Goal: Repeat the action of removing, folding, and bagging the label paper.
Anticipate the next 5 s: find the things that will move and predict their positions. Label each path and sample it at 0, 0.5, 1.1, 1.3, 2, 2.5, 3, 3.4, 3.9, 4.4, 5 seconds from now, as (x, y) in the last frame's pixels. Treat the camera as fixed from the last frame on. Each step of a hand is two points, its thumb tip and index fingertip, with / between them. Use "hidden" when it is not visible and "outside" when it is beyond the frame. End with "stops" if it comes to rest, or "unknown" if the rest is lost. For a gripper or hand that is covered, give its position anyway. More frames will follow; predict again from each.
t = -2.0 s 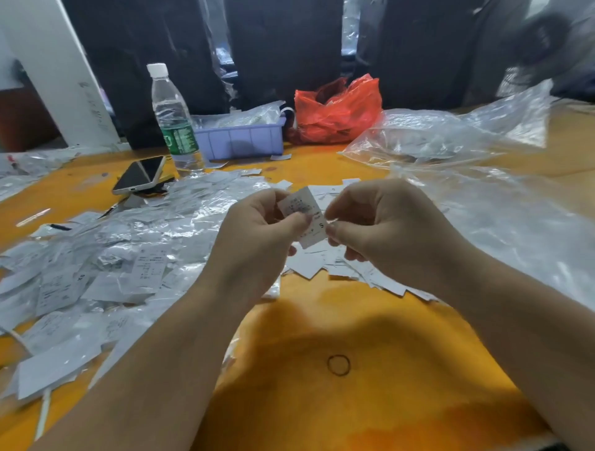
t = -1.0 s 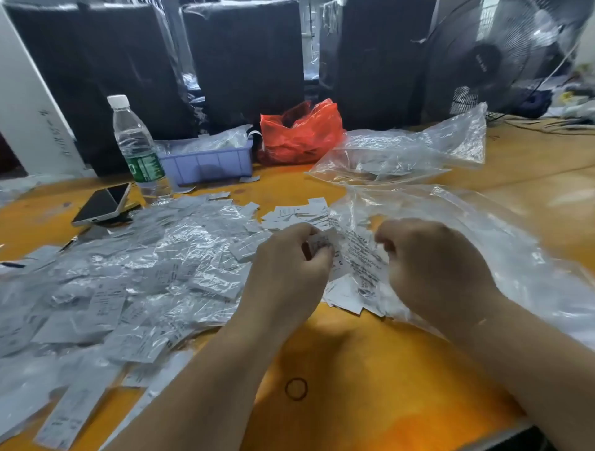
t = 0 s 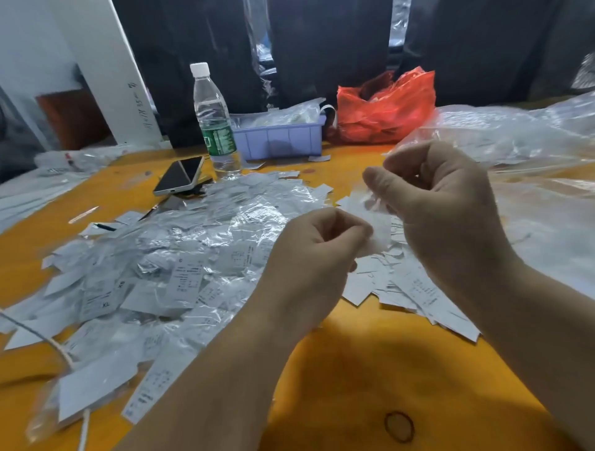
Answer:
white paper label marked S: hidden hidden (322, 215) (329, 202) (334, 214) (326, 204) (339, 218) (337, 218) (330, 215) (334, 205) (366, 207)
small clear plastic bag: (370, 221) (352, 212) (356, 205) (373, 186) (379, 181) (383, 178) (386, 180) (389, 183) (377, 185) (372, 189) (364, 201)
left hand: (369, 229)/(377, 240) (348, 202)/(353, 225) (357, 217)/(350, 213) (355, 216)/(331, 180) (330, 207)/(352, 212) (334, 217)/(340, 202) (329, 218)/(354, 218) (328, 218)/(354, 217) (324, 213)/(347, 213) (333, 204)/(348, 204) (332, 231)/(360, 238)
right hand: (363, 170)/(378, 170) (351, 218)/(364, 219) (351, 221)/(337, 213) (363, 196)/(358, 200) (372, 190)/(364, 195) (376, 184)/(373, 191) (375, 184)/(381, 202) (375, 181)/(389, 202) (365, 205)/(375, 214) (353, 215)/(356, 213) (343, 224)/(335, 226)

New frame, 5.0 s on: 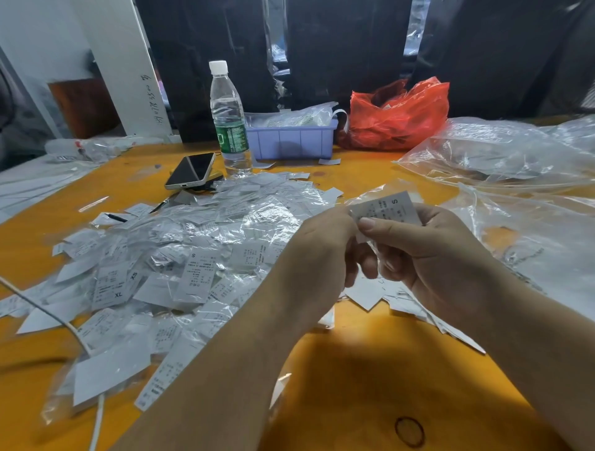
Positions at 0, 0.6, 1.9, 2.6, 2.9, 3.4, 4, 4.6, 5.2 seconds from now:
white paper label marked S: (384, 214) (321, 240) hidden hidden hidden hidden hidden hidden hidden
small clear plastic bag: (382, 207) (321, 238) hidden hidden hidden hidden hidden hidden hidden
white paper label marked XL: hidden hidden (366, 236) (465, 293) (465, 300) (398, 253) (375, 234) (354, 217) (350, 217)
small clear plastic bag: hidden hidden hidden hidden hidden hidden (367, 218) (394, 214) (398, 213)
left hand: (347, 236)/(375, 244) (312, 225)/(316, 236) (360, 235)/(359, 239) (464, 283)/(471, 297) (461, 290)/(469, 302) (396, 247)/(423, 234) (370, 213)/(373, 229) (355, 219)/(352, 194) (347, 220)/(357, 211)
right hand: (363, 229)/(353, 231) (365, 241)/(370, 240) (375, 231)/(374, 222) (547, 291)/(500, 272) (527, 310)/(499, 292) (485, 249)/(459, 232) (374, 228)/(366, 202) (401, 204)/(403, 204) (397, 212)/(394, 210)

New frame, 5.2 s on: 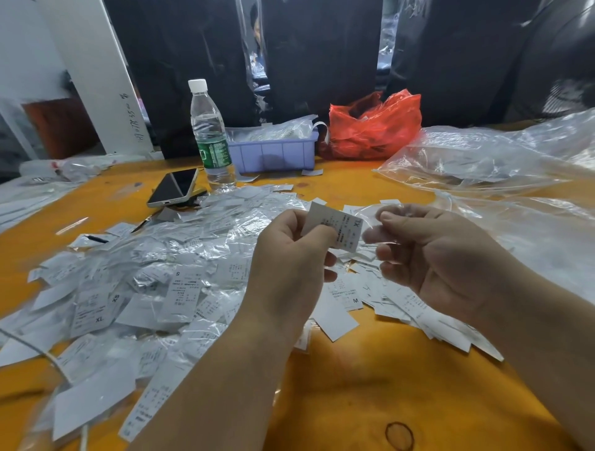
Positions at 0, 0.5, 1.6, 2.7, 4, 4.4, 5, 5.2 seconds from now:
right hand: (376, 220)/(373, 218) (378, 234)/(364, 225) (376, 221)/(379, 232) (373, 239)/(368, 234) (376, 223)/(395, 235) (380, 220)/(397, 233) (364, 237)/(375, 236) (361, 247)/(365, 244)

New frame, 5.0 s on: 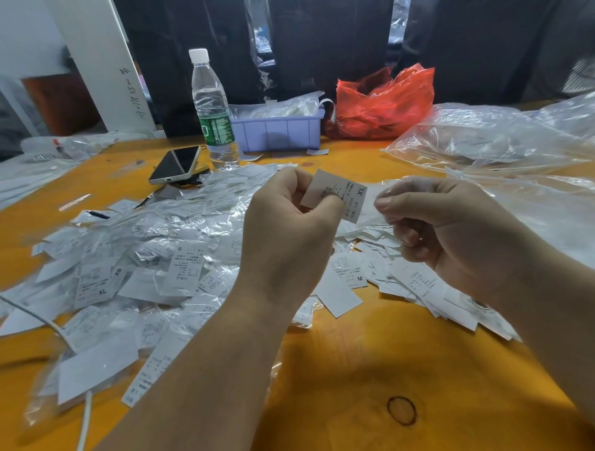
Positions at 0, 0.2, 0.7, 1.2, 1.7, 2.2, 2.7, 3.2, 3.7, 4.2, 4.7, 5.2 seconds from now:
white paper label marked XL: (334, 195) (339, 193) (376, 205) (358, 216) (297, 209) hidden hidden hidden hidden hidden hidden hidden
small clear plastic bag: (381, 203) (380, 202) (373, 204) (353, 212) (297, 208) hidden hidden hidden hidden hidden hidden hidden
white paper label marked M: (337, 296) (337, 296) (337, 296) (337, 296) (337, 296) (327, 290) (346, 221) (410, 239) (498, 265) (460, 243) hidden hidden
left hand: (333, 197)/(335, 198) (336, 198)/(343, 192) (366, 201)/(387, 218) (345, 200)/(332, 191) (276, 192)/(273, 178) (261, 220)/(244, 189) (365, 214)/(362, 214) (383, 236)/(389, 241) (435, 261)/(441, 272) (412, 243)/(419, 237) (347, 176)/(373, 214) (354, 206)/(364, 220)
right hand: (370, 212)/(383, 210) (367, 222)/(372, 218) (366, 228)/(353, 229) (364, 220)/(366, 224) (334, 277)/(339, 256) (330, 288)/(338, 279) (370, 210)/(371, 229) (483, 204)/(459, 209) (510, 287)/(485, 277) (511, 242)/(488, 217) (388, 189)/(385, 161) (391, 200)/(381, 173)

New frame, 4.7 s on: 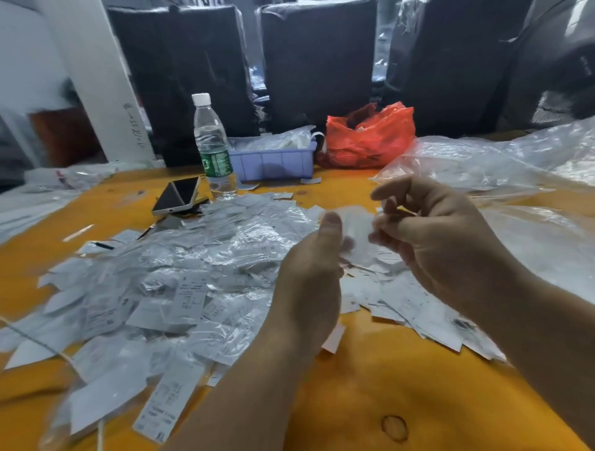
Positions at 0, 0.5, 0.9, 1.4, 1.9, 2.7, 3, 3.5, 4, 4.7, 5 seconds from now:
white paper label marked M: hidden hidden hidden hidden hidden hidden (340, 252) (335, 240) (329, 228) (310, 227) (314, 230)
small clear plastic bag: (358, 232) (354, 237) (350, 253) (345, 246) (347, 243) (355, 237) (364, 240) (385, 240) (395, 250) (369, 251) (375, 240)
left hand: (337, 215)/(361, 246) (344, 238)/(353, 251) (339, 225)/(351, 266) (333, 215)/(342, 247) (349, 240)/(347, 258) (348, 264)/(341, 252) (365, 262)/(360, 247) (333, 232)/(342, 230) (328, 251)/(337, 240) (326, 235)/(325, 228) (330, 241)/(328, 229)
right hand: (374, 223)/(368, 202) (377, 232)/(367, 209) (353, 288)/(331, 253) (343, 260)/(351, 272) (349, 247)/(347, 252) (362, 226)/(364, 239) (362, 218)/(362, 229) (376, 220)/(375, 228) (366, 225)/(372, 236) (347, 247)/(362, 254) (364, 231)/(366, 237)

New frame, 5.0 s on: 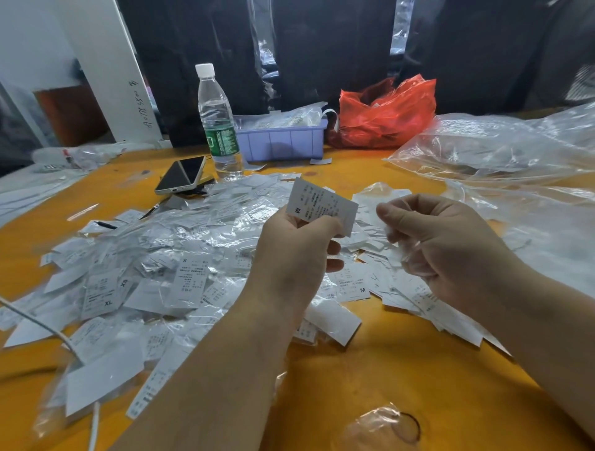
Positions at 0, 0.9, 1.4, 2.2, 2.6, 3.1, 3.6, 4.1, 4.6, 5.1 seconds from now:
white paper label marked M: (323, 207) (334, 216) (330, 217) (357, 231) (371, 251) (368, 253) (369, 255) (360, 248) (367, 257) (365, 251)
small clear plastic bag: (390, 221) (397, 204) (396, 206) (398, 203) (397, 197) (391, 199) (393, 198) (377, 200) (380, 199) (372, 207)
left hand: (340, 222)/(338, 210) (357, 223)/(364, 226) (342, 222)/(342, 240) (350, 214)/(372, 233) (371, 237)/(369, 269) (370, 240)/(374, 272) (373, 243)/(377, 281) (364, 235)/(372, 270) (366, 249)/(372, 278) (361, 240)/(375, 271)
right hand: (379, 212)/(381, 219) (375, 214)/(398, 220) (380, 215)/(381, 214) (378, 212)/(378, 214) (379, 207)/(382, 212) (376, 216)/(383, 224) (376, 207)/(392, 224) (371, 229)/(366, 229) (378, 205)/(365, 221) (369, 227)/(368, 234)

